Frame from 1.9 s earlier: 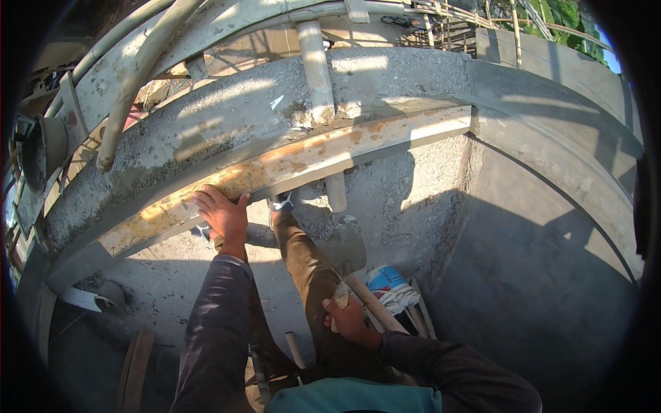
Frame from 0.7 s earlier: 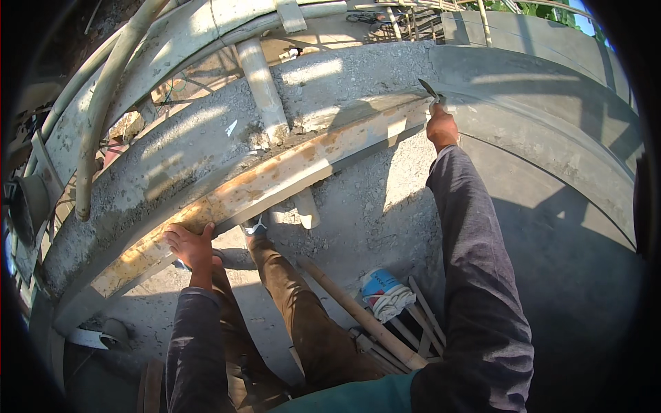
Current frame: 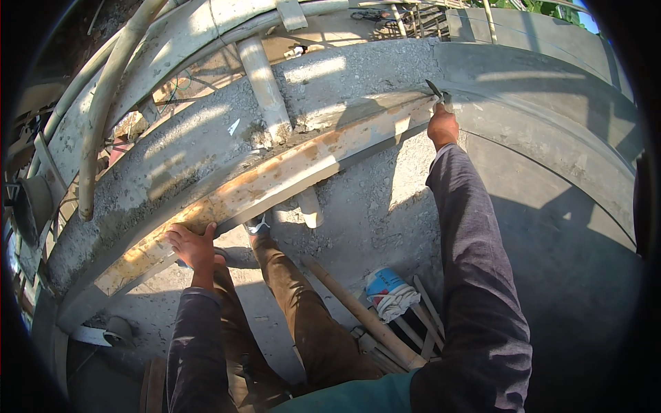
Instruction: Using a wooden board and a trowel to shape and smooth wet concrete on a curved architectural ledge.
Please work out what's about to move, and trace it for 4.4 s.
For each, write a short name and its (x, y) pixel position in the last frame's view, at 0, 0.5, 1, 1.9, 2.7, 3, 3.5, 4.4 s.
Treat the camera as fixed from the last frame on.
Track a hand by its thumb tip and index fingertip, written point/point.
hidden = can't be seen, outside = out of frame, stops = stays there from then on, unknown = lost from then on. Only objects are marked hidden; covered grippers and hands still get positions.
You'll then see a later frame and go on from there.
steel trowel with wooden handle: (438, 94) (437, 91) (406, 140) (338, 159) (344, 270) (405, 265) (381, 236) hidden
right hand: (437, 109)/(438, 110) (435, 109)/(437, 111) (406, 177)/(416, 158) (339, 202)/(340, 179) (382, 302)/(386, 281) (389, 309)/(399, 290) (381, 279)/(387, 262) (328, 277)/(336, 250)

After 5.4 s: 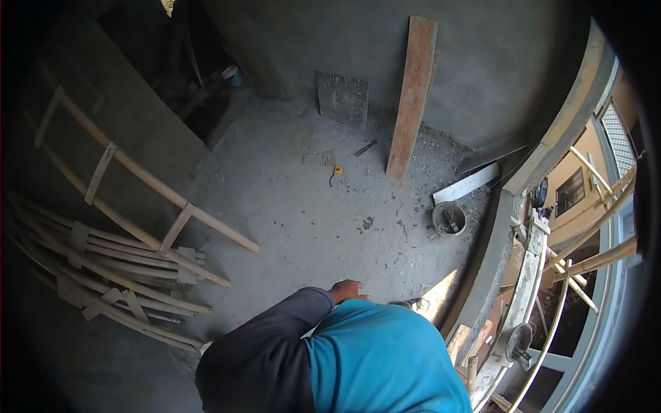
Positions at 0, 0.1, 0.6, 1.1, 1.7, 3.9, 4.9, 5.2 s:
steel trowel with wooden handle: hidden hidden (495, 302) (385, 398) (387, 392) (489, 344) (434, 358) (421, 343)
dark bucket of wet mortar: (517, 341) (517, 341) (517, 341) (517, 341) (517, 341) (517, 341) (519, 352) (512, 374)
left hand: (365, 296)/(359, 288) (358, 298)/(353, 295) (342, 283)/(337, 285) (433, 183)/(429, 178) (510, 267)/(511, 262) (510, 329)/(504, 323) (535, 348)/(527, 345) (518, 378)/(516, 368)
right hand: (436, 362)/(444, 365) (448, 352)/(455, 354) (487, 307)/(493, 310) (393, 373)/(384, 383) (402, 375)/(394, 375) (505, 335)/(499, 341) (460, 347)/(451, 345) (449, 335)/(444, 331)

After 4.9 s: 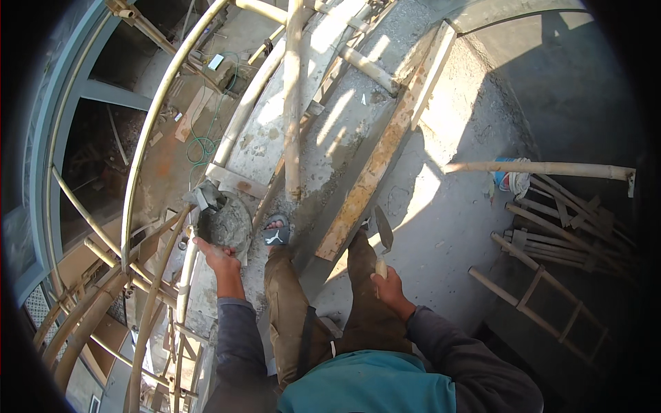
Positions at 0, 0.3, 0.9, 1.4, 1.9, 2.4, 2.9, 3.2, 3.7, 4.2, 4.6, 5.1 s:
steel trowel with wooden handle: (384, 237) (402, 260) (423, 275) (424, 278) (431, 226) (431, 226) hidden hidden hidden hidden hidden hidden
dark bucket of wet mortar: (222, 224) (271, 233) (442, 192) (442, 213) (437, 215) (437, 215) hidden hidden hidden hidden hidden hidden
grey bucket with small tools inside: (325, 335) (325, 335) (325, 335) (325, 335) (325, 335) (325, 335) (325, 335) (325, 335) (325, 335) (324, 334) (328, 341) (373, 380)
left hand: (193, 235)/(214, 242) (263, 233)/(274, 253) (445, 184)/(439, 198) (447, 196)/(438, 215) (417, 185)/(401, 188) (368, 268)/(351, 266) (385, 360)/(382, 360) (413, 348)/(412, 346) (464, 311)/(466, 302) (488, 285)/(492, 273) (482, 281)/(485, 265) (461, 299)/(462, 288)
right hand: (373, 274)/(378, 270) (383, 285)/(384, 285) (406, 285)/(402, 287) (410, 285)/(402, 286) (423, 255)/(427, 255) (447, 268)/(447, 259) (439, 234)/(436, 224) (416, 262)/(409, 251) (368, 337)/(362, 329) (326, 334)/(311, 326) (319, 352)/(309, 342) (370, 388)/(362, 384)

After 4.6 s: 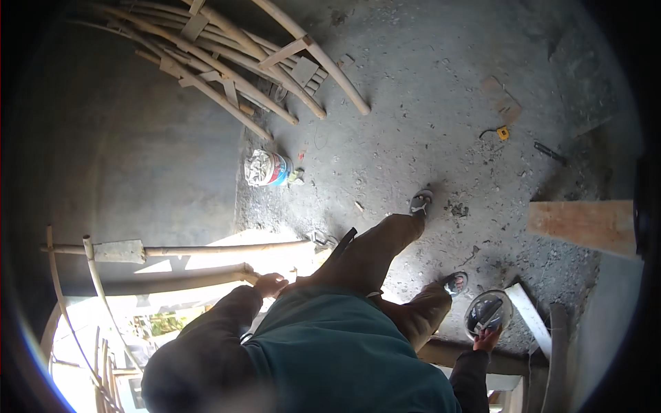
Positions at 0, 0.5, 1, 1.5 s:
grey bucket with small tools inside: (487, 315) (530, 266) (538, 117) (526, 11)
left hand: (287, 284)/(282, 281) (356, 193)/(349, 195) outside (378, 44)/(373, 55)
right hand: (502, 326)/(497, 327) (557, 255)/(551, 266) (554, 114)/(554, 129) (545, 17)/(543, 21)

